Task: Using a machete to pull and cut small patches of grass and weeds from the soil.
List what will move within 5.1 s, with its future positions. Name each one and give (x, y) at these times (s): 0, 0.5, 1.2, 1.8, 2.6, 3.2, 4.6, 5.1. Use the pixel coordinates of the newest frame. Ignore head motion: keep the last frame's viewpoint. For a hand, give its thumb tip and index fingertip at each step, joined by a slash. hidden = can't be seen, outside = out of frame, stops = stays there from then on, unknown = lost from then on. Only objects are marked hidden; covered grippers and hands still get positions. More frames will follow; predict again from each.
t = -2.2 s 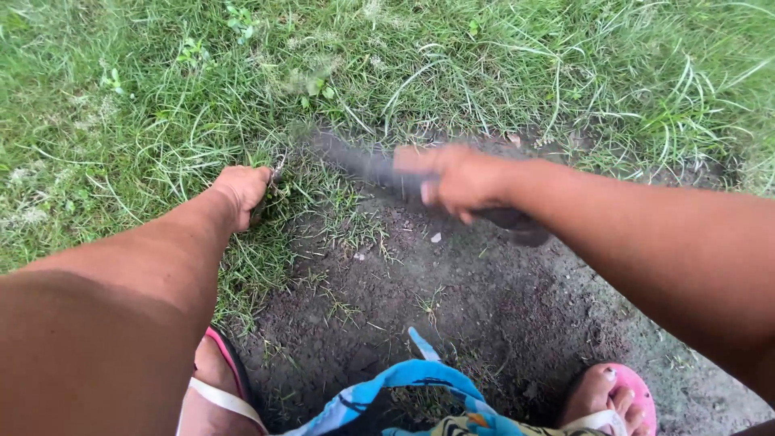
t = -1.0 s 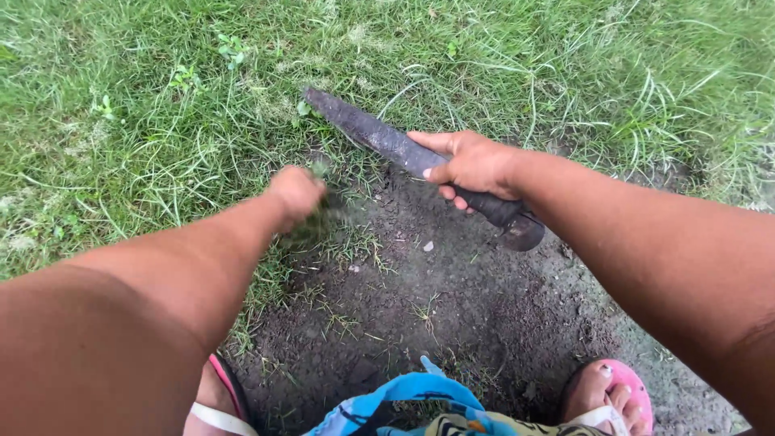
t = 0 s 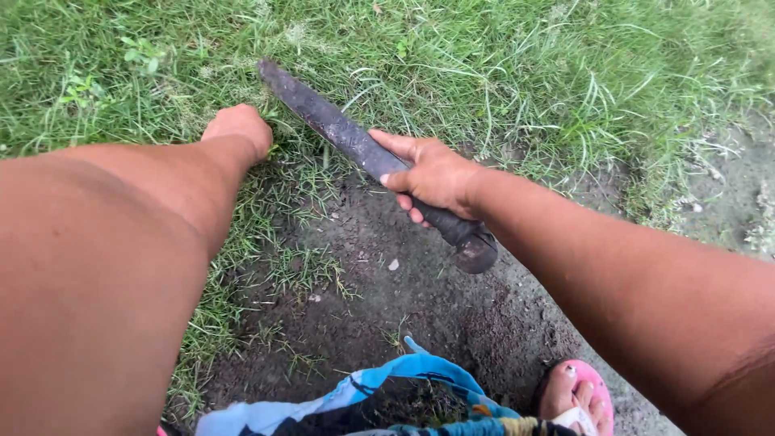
dark machete with black handle: (378, 161) (338, 188) (271, 209) (282, 197) (290, 215) (299, 211) (283, 214) (257, 212)
bunch of grass and weeds: (269, 143) (225, 216) (116, 235) (233, 259) (155, 286) (153, 267) (136, 262) (93, 279)
left hand: (256, 132)/(251, 130) (229, 202)/(213, 197) (107, 227)/(99, 235) (234, 237)/(240, 227) (134, 265)/(80, 269) (133, 232)/(128, 235) (136, 248)/(108, 230) (45, 237)/(83, 254)
right hand: (381, 185)/(367, 132) (346, 210)/(322, 157) (280, 232)/(244, 178) (287, 223)/(255, 164) (303, 229)/(261, 181) (312, 232)/(269, 186) (292, 236)/(251, 188) (262, 236)/(223, 186)

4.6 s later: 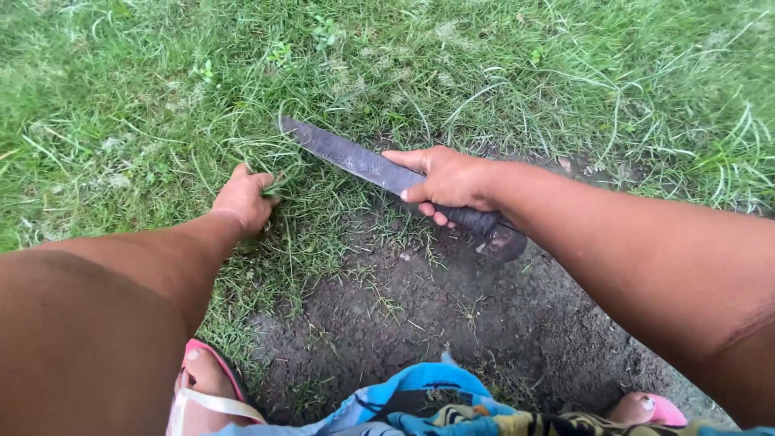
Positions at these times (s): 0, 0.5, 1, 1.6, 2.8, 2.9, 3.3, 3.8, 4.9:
dark machete with black handle: (401, 182) (382, 174) (384, 178) (357, 182) (347, 180) (342, 174) (338, 173) (334, 169) (346, 163)
bunch of grass and weeds: (274, 200) (248, 202) (173, 190) (220, 167) (208, 170) (173, 158) (171, 189) (164, 122) (218, 103)
left hand: (278, 188)/(262, 170) (230, 162)/(247, 182) (162, 201)/(148, 194) (221, 165)/(207, 140) (102, 125)/(98, 116) (67, 111)/(73, 104) (172, 178)/(166, 174) (142, 90)/(156, 88) (234, 86)/(245, 94)
right hand: (405, 200)/(380, 156) (383, 193)/(361, 149) (385, 198)/(360, 153) (357, 199)/(341, 155) (340, 197)/(326, 148) (340, 194)/(325, 146) (336, 189)/(323, 140) (327, 187)/(321, 140) (341, 183)/(345, 136)

